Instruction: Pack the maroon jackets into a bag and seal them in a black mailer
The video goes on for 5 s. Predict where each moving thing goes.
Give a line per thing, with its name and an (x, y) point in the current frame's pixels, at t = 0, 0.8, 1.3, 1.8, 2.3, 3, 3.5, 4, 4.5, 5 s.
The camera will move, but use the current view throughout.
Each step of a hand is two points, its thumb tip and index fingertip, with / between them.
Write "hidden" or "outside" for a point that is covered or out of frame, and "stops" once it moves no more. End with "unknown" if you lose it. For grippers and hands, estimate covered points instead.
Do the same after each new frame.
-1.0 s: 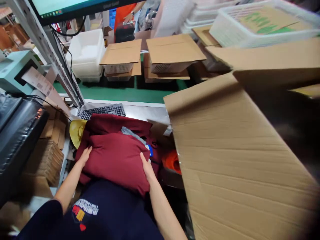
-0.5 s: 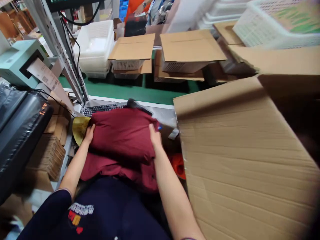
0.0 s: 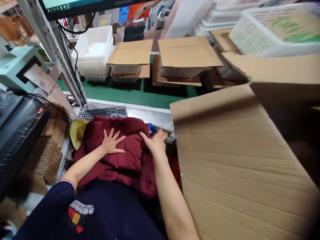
maroon jacket: (120, 152) (120, 149) (122, 154) (119, 154) (121, 154) (123, 168) (121, 158) (121, 143) (129, 143) (130, 150)

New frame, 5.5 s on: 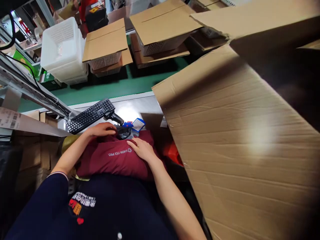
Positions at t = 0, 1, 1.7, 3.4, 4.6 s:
maroon jacket: (116, 157) (118, 161) (122, 157) (144, 176) (151, 204)
yellow plastic bag: (69, 143) (69, 143) (69, 143) (88, 158) (83, 134)
left hand: (119, 140)/(120, 134) (121, 145)/(115, 150) (121, 138)/(116, 143) (84, 148)/(84, 147) (73, 157)/(71, 135)
right hand: (126, 141)/(128, 143) (123, 148)/(124, 143) (114, 141)/(120, 134) (167, 209)/(183, 221) (176, 210)/(168, 194)

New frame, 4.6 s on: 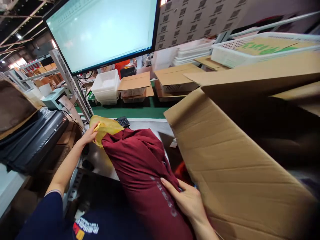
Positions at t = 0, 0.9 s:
maroon jacket: (144, 179) (148, 190)
yellow plastic bag: (105, 128) (126, 132)
left hand: (98, 131)/(100, 121) (110, 161)/(119, 158)
right hand: (160, 178)/(160, 177) (154, 177)/(152, 178)

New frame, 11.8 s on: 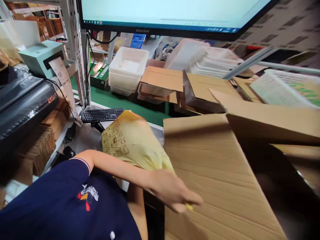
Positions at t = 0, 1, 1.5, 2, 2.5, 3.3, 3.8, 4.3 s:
maroon jacket: hidden hidden hidden hidden (117, 157) (118, 165) (125, 149) (127, 146)
yellow plastic bag: (134, 143) (126, 148) (126, 151) (126, 147) (124, 150) (116, 167) (119, 156) (122, 152)
left hand: (186, 205)/(187, 202) (148, 201)/(155, 205) (94, 156)/(94, 156) (96, 167)/(88, 171) (94, 154)/(98, 153) (128, 146)/(138, 142) (123, 140)/(120, 137) (122, 139)/(121, 133)

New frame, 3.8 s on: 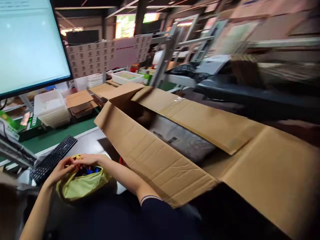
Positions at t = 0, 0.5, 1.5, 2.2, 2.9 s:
maroon jacket: (84, 171) (85, 167) (80, 162) (81, 167) (82, 164)
yellow plastic bag: (84, 181) (86, 175) (87, 170) (80, 172) (85, 174)
left hand: (76, 166)/(75, 166) (77, 166)/(74, 161) (79, 153)/(77, 156) (73, 157)/(76, 155) (79, 160)/(79, 158)

